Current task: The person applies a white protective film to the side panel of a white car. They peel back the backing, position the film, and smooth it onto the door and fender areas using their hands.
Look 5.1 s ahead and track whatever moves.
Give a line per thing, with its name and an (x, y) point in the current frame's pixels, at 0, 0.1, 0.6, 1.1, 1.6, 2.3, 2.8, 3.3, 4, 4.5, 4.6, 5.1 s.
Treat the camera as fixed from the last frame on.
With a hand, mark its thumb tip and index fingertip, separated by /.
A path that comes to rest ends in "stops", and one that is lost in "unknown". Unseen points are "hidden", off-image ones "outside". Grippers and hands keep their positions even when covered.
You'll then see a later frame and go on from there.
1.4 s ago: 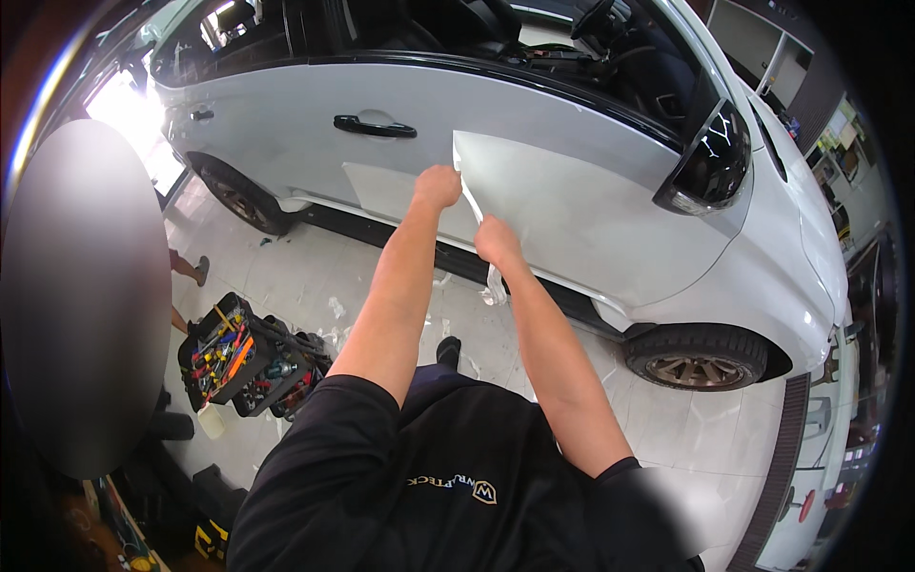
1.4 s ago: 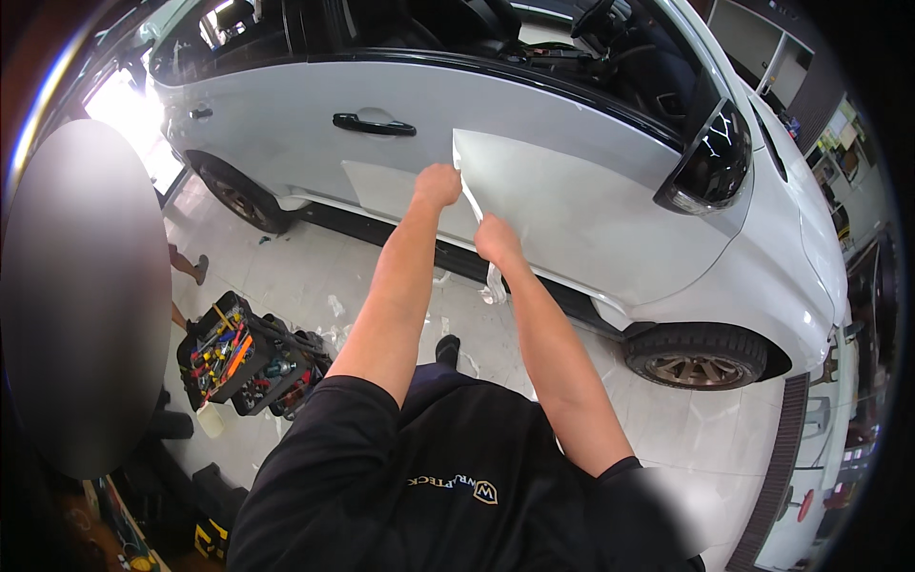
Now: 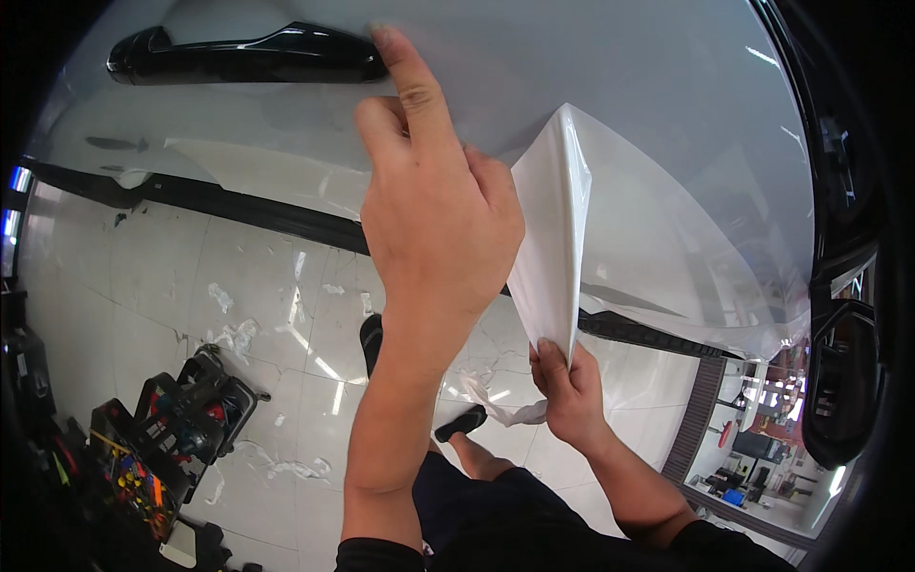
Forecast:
white wrap film: (552, 236) (552, 237) (558, 234) (567, 218) (536, 202) (520, 246) (527, 275) (535, 207) (526, 212) (535, 212) (531, 209) (534, 217)
left hand: (466, 154)/(386, 39) (476, 156)/(396, 41) (492, 197)/(447, 76) (512, 190)/(452, 61) (594, 189)/(527, 167) (540, 142)/(495, 181) (545, 214)/(503, 239) (527, 261)/(510, 268) (474, 292)/(481, 283) (467, 298)/(477, 291) (467, 297)/(477, 290) (499, 294)/(488, 286)
right hand: (544, 343)/(532, 362) (541, 343)/(529, 363) (540, 338)/(527, 360) (539, 337)/(525, 355) (523, 338)/(515, 342) (511, 339)/(509, 338) (517, 333)/(514, 332) (565, 291)/(571, 258) (546, 206)/(544, 251) (538, 239)/(531, 272) (537, 239)/(524, 262) (548, 240)/(534, 257)

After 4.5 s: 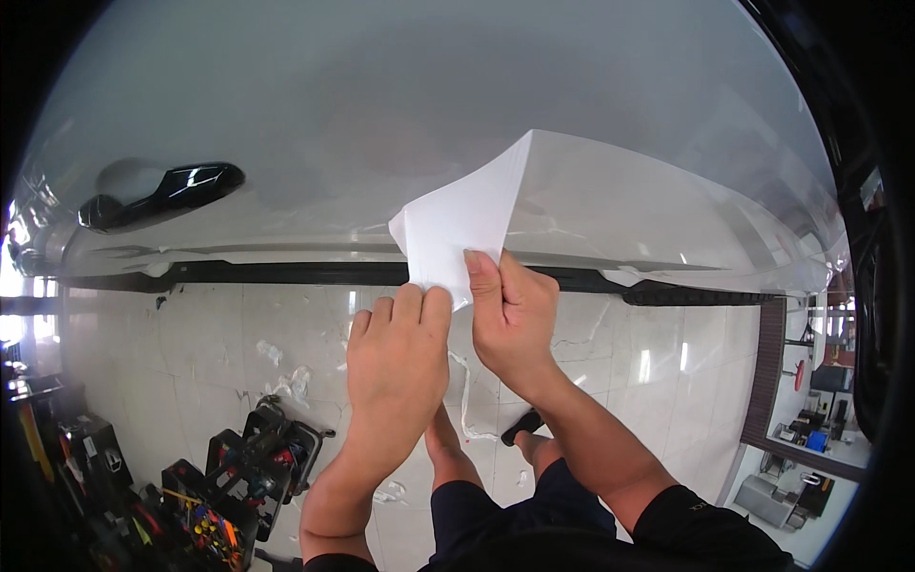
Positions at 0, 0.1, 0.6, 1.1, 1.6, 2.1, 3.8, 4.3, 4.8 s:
left hand: (427, 328)/(431, 320) (428, 327)/(431, 319) (457, 317)/(446, 312) (360, 430)/(358, 425) (354, 538)/(354, 542) (327, 510)/(328, 503) outside outside outside
right hand: (471, 255)/(481, 288) (470, 255)/(472, 279) (488, 250)/(490, 268) (507, 266)/(515, 286) (536, 534)/(537, 538) (492, 526)/(490, 526) unknown

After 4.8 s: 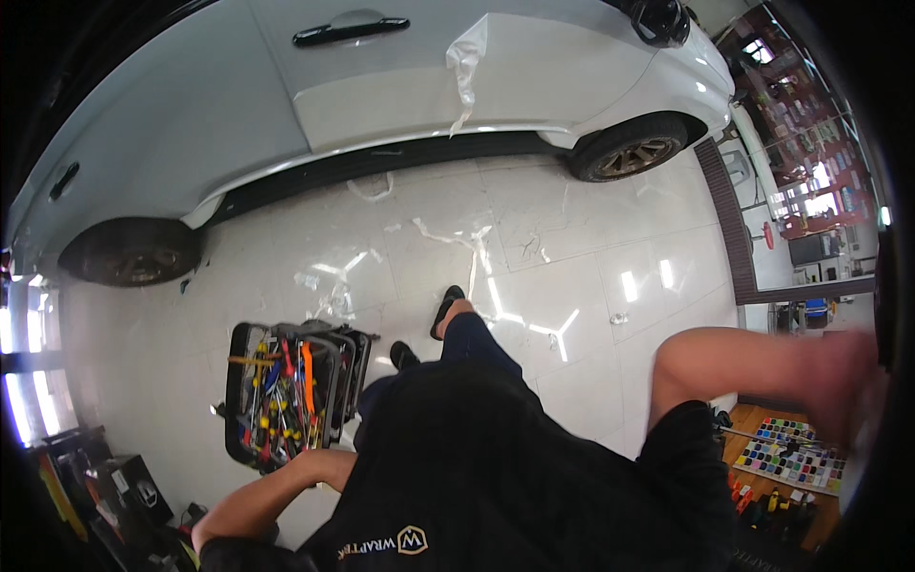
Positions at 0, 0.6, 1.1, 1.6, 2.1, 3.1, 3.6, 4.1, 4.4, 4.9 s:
left hand: (371, 498)/(386, 479) (350, 33)/(349, 30) (344, 31)/(343, 32) (341, 32)/(337, 36) (342, 33)/(339, 34) (350, 35)/(349, 37) (356, 36)/(355, 37) (355, 36)/(352, 36) (364, 39)/(360, 35) (380, 49)/(369, 38)
right hand: (814, 197)/(802, 198) (485, 21)/(496, 19) (485, 15)/(494, 17) (482, 15)/(489, 18) (489, 19)/(498, 21) (430, 43)/(471, 23) (440, 34)/(476, 16) (380, 54)/(404, 25) (388, 34)/(429, 18) (483, 251)/(489, 242)

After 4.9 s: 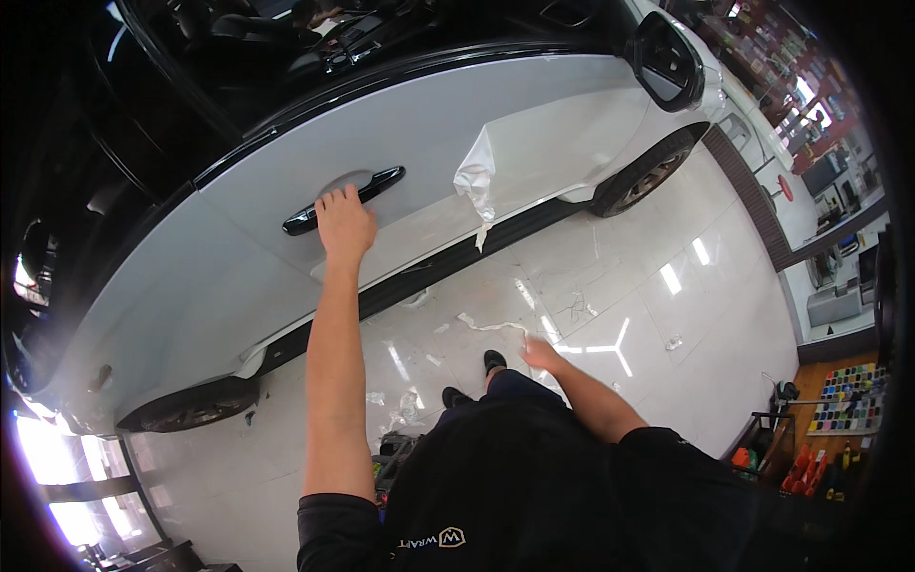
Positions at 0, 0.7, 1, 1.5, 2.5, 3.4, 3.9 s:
left hand: (379, 206)/(362, 196) (368, 218)/(351, 189) (419, 349)/(398, 333) (488, 480)/(493, 483) (451, 255)/(454, 255) (440, 202)/(430, 210) (444, 204)/(453, 215)
right hand: (541, 358)/(544, 346) (554, 375)/(553, 364) (543, 366)/(539, 358) (616, 339)/(623, 336) (468, 188)/(461, 191) (464, 194)/(469, 203) (468, 197)/(475, 207)

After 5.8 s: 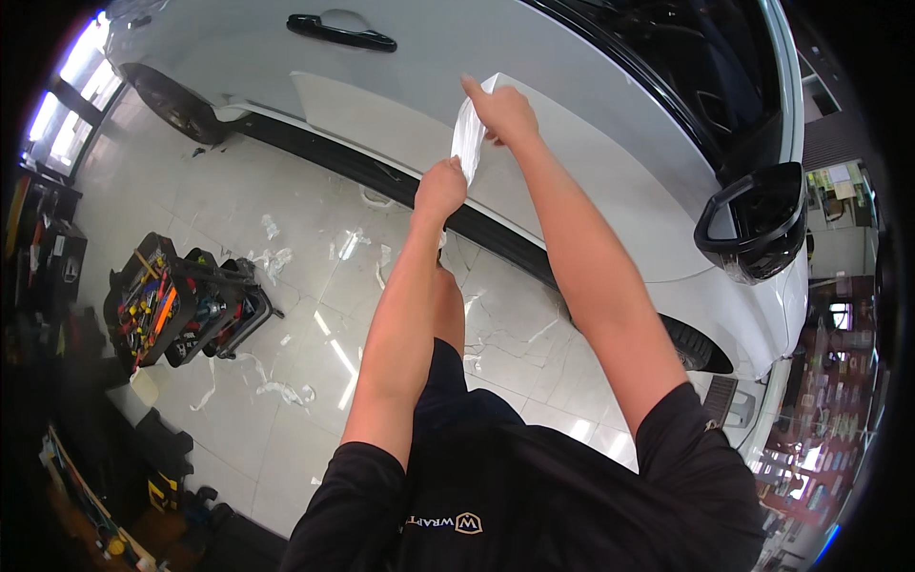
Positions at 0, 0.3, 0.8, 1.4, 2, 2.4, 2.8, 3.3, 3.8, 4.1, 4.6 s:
white wrap film: (467, 136) (466, 133) (472, 136) (478, 145) (479, 140) (476, 137) (490, 137) (493, 137) (496, 142) stops
left hand: (453, 157)/(454, 170) (450, 156)/(449, 169) (448, 163)/(444, 176) (450, 178)/(441, 193) (452, 170)/(448, 187) (453, 164)/(454, 183) (468, 170)/(466, 196) (478, 179)/(473, 206) (485, 194)/(480, 219) (491, 202)/(483, 226) (495, 214)/(485, 234)
right hand: (467, 95)/(477, 125) (481, 89)/(489, 105) (492, 115)/(493, 136) (499, 147)/(494, 168) (504, 135)/(488, 160) (479, 128)/(457, 130) (481, 128)/(476, 138) (482, 141)/(484, 148) (488, 153)/(490, 159) (492, 162)/(494, 164) (496, 172)/(493, 172)

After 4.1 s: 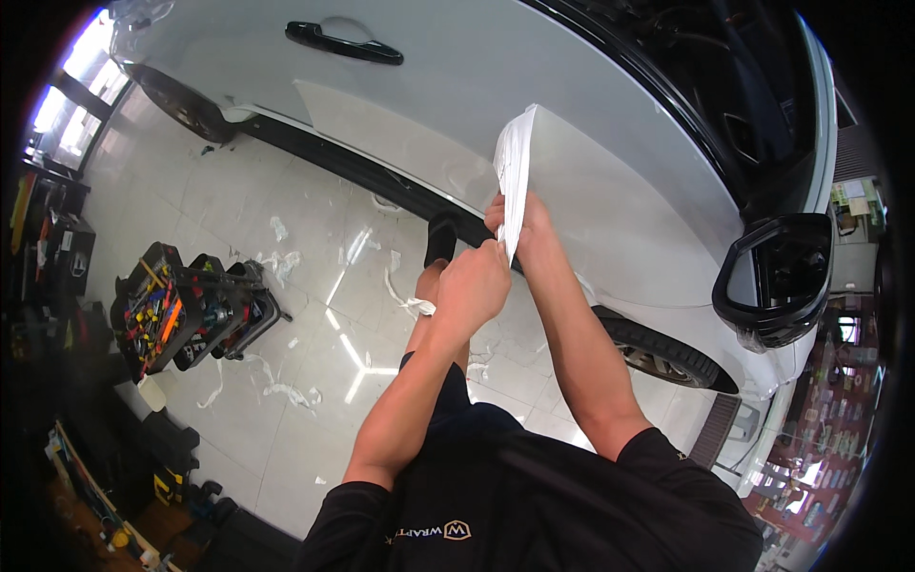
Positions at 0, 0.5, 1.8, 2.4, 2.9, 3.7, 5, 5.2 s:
white wrap film: (513, 174) (516, 177) (526, 199) (523, 210) (509, 188) (502, 204) (522, 247) (528, 254)
left hand: (502, 244)/(493, 267) (506, 258)/(494, 276) (514, 290)/(499, 303) (505, 285)/(488, 297) (474, 174)/(463, 173) (503, 175)/(492, 176) (520, 217)/(514, 220) (524, 227)/(515, 229)
right hand: (506, 192)/(508, 196) (509, 203)/(506, 204) (514, 233)/(519, 229) (527, 199)/(503, 208) (507, 182)/(506, 190) (504, 200)/(507, 208) (526, 245)/(516, 250) (530, 252)/(522, 259)

